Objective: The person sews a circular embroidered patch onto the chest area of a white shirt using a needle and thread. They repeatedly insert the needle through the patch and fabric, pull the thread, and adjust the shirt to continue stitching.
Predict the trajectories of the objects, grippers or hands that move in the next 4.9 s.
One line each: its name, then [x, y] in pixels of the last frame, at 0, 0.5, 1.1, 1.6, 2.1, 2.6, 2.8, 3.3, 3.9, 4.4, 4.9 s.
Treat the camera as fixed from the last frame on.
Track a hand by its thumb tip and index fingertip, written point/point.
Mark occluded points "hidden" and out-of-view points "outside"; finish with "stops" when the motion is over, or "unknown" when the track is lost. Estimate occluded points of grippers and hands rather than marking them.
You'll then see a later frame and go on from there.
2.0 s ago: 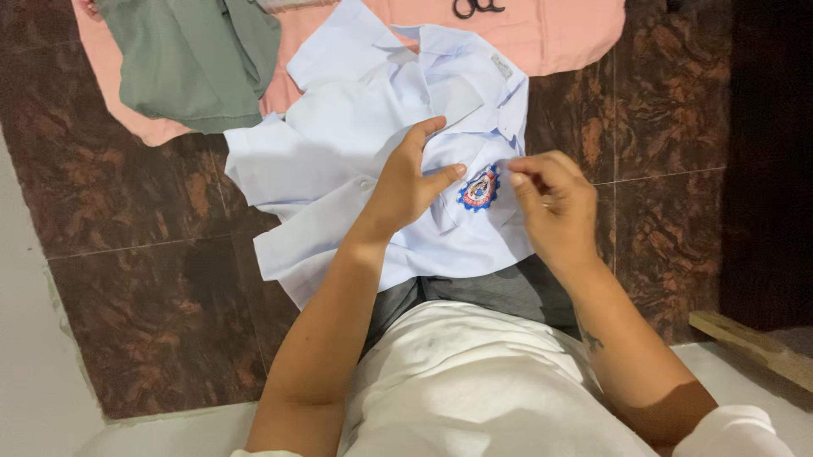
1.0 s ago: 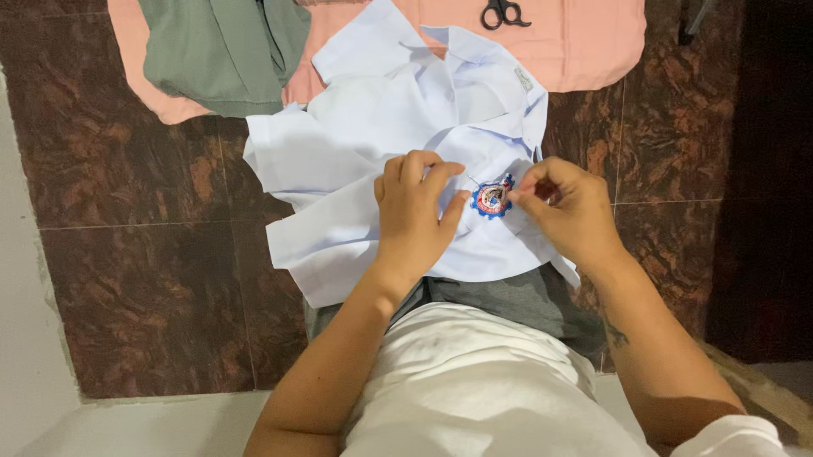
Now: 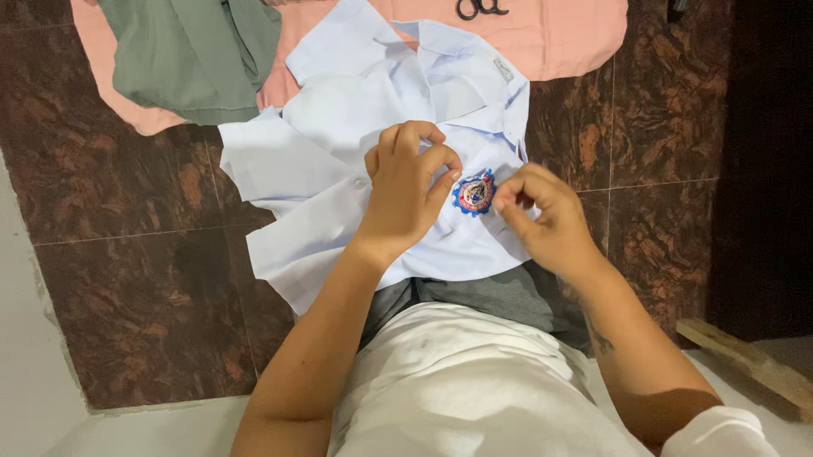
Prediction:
left hand: [458, 176]/[456, 173] [475, 181]/[472, 180] [435, 164]/[440, 132] [444, 182]/[451, 173] [448, 183]/[451, 174] [452, 198]/[466, 182] [461, 200]/[470, 190] [475, 196]/[475, 196] [470, 196]/[467, 200] [476, 191]/[475, 194] [432, 173]/[451, 159]
right hand: [498, 204]/[505, 204] [478, 183]/[482, 172] [506, 220]/[507, 201] [502, 199]/[498, 189] [488, 206]/[488, 194] [485, 207]/[486, 194] [487, 210]/[487, 195] [487, 207]/[488, 196] [488, 212]/[490, 195] [488, 215]/[491, 197] [508, 215]/[497, 191]

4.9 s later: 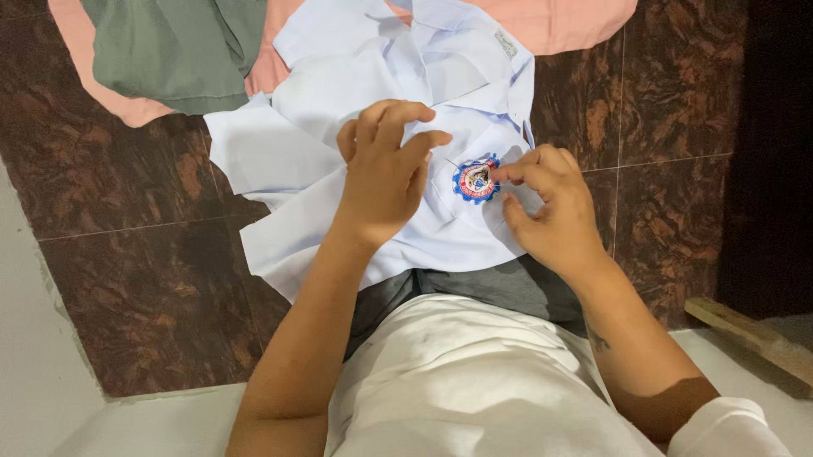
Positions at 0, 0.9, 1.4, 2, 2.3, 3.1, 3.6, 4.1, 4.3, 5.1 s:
white shirt with embroidered patch: [380, 141] [378, 143] [380, 143] [380, 142] [381, 140] [377, 143] [377, 144] [374, 147] [371, 148] [365, 151]
sewing needle with thread: [448, 161] [452, 167] [453, 166] [450, 164] [448, 164] [433, 160] [442, 160] [439, 152] [446, 153] [418, 139]
left hand: [427, 158]/[446, 143] [444, 161]/[439, 165] [440, 157]/[441, 161] [434, 157]/[440, 159] [431, 155]/[435, 157] [412, 150]/[423, 146] [461, 192]/[436, 152] [463, 196]/[437, 148] [457, 193]/[445, 154] [466, 181]/[459, 152]
right hand: [507, 201]/[496, 176] [509, 190]/[517, 187] [524, 188]/[531, 188] [472, 176]/[474, 154] [465, 180]/[470, 150] [442, 169]/[447, 164] [446, 163]/[450, 154] [445, 160]/[447, 150] [456, 157]/[458, 149] [432, 137]/[434, 140]

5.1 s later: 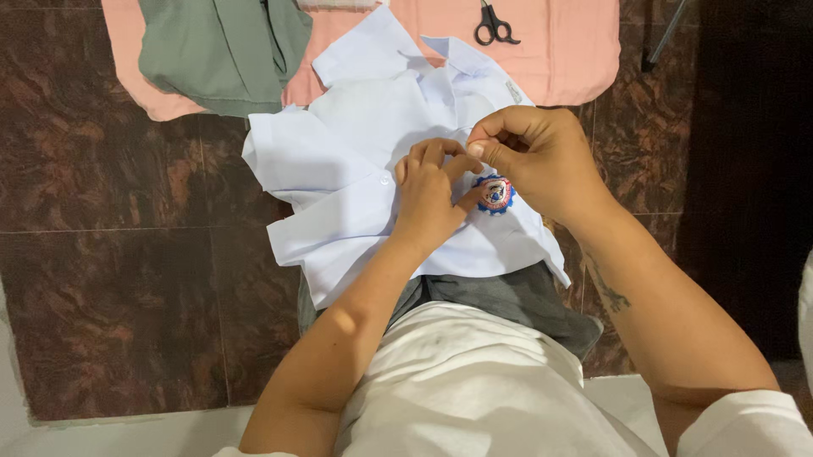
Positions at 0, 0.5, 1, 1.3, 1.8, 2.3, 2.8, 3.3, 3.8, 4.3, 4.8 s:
sewing needle with thread: [462, 145] [454, 145] [460, 140] [467, 120] [483, 66] [506, 51] [493, 182] [479, 198] [480, 195] stops
left hand: [482, 196]/[481, 170] [485, 188]/[479, 165] [480, 196]/[457, 129] [479, 199]/[456, 157] [483, 186]/[472, 161] [478, 189]/[466, 151] [478, 175]/[468, 148] [467, 184]/[460, 140] [466, 180]/[459, 136] [468, 181]/[457, 128] [465, 186]/[454, 122]
right hand: [473, 145]/[473, 148] [470, 153]/[471, 153] [474, 149]/[476, 147] [478, 123]/[482, 124] [490, 79]/[495, 82] [511, 56]/[515, 58] [497, 179]/[499, 182] [486, 205]/[486, 201] [485, 200]/[486, 194] stops

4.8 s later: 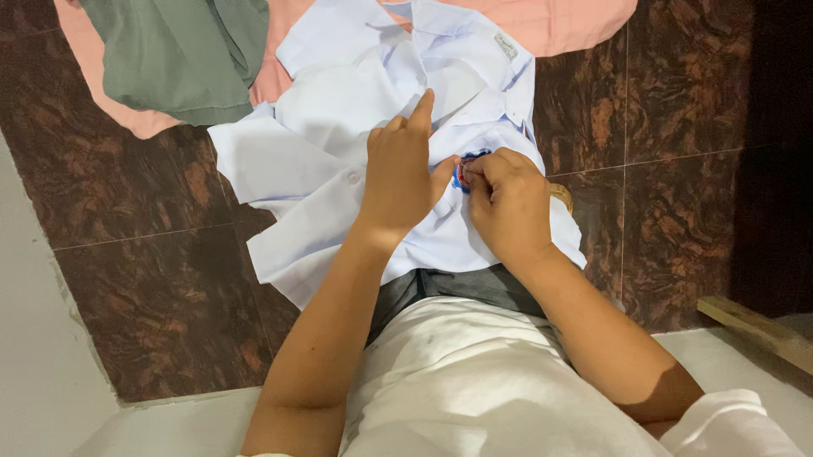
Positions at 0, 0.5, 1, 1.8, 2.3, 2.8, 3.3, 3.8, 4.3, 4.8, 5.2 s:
sewing needle with thread: [462, 171] [464, 172] [466, 172] [468, 173] [469, 172] [469, 172] [476, 181] [477, 182] [491, 170] [474, 177] [471, 177]
left hand: [454, 164]/[428, 93] [459, 165]/[442, 100] [454, 159]/[439, 102] [455, 165]/[438, 96] [457, 169]/[467, 100] [459, 155]/[435, 84] [456, 179]/[439, 104] [454, 178]/[440, 110] [470, 163]/[447, 89] [458, 157]/[435, 95] [456, 162]/[434, 100]
right hand: [475, 174]/[472, 173] [473, 171]/[470, 174] [473, 174]/[473, 175] [477, 175]/[475, 174] [472, 171]/[477, 175] [476, 173]/[478, 173] [480, 182]/[483, 180] [480, 183]/[484, 181] [496, 175]/[497, 172] [480, 177]/[484, 176] [475, 177]/[479, 175]

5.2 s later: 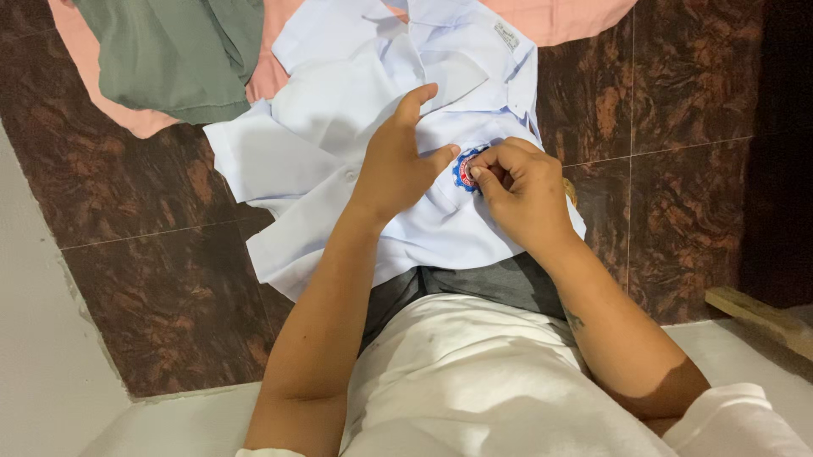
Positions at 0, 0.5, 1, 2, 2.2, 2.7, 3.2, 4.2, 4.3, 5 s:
left hand: [454, 156]/[431, 94] [459, 154]/[439, 84] [463, 149]/[443, 77] [459, 155]/[438, 80] [461, 158]/[438, 84] [459, 157]/[438, 83] [460, 156]/[436, 83] [464, 155]/[440, 94] [464, 157]/[442, 97] [457, 156]/[419, 92]
right hand: [474, 171]/[477, 169] [471, 167]/[475, 167] [473, 170]/[477, 168] [477, 170]/[479, 169] [477, 170]/[479, 168] [474, 170]/[476, 167] [477, 172]/[481, 168] [474, 170]/[478, 170] [471, 165]/[487, 164] [457, 171]/[462, 162]

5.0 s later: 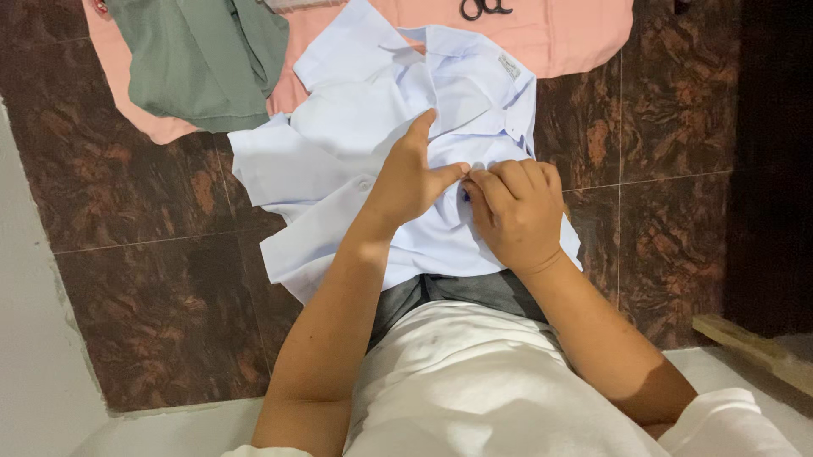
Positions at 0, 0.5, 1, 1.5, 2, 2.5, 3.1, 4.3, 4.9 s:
white shirt with embroidered patch: [391, 156] [395, 154] [393, 154] [392, 155] [389, 159] [387, 165] [411, 152] [410, 149] [402, 151]
sewing needle with thread: [469, 178] [464, 178] [469, 176] [476, 157] [422, 160] [459, 137] [495, 162] stops
left hand: [465, 170]/[432, 111] [460, 196]/[435, 115] [461, 184]/[438, 108] [463, 175]/[441, 112] [462, 158]/[447, 111] [451, 145]/[430, 87] [492, 132]/[487, 138] [484, 146]/[484, 150] [454, 169]/[457, 145]
right hand: [467, 182]/[473, 173] [476, 176]/[478, 175] [483, 164]/[482, 165] [486, 162]/[483, 156] [445, 165]/[441, 163] [470, 140]/[472, 140] [502, 165]/[501, 162] [505, 161]/[505, 156] [505, 165]/[507, 158]

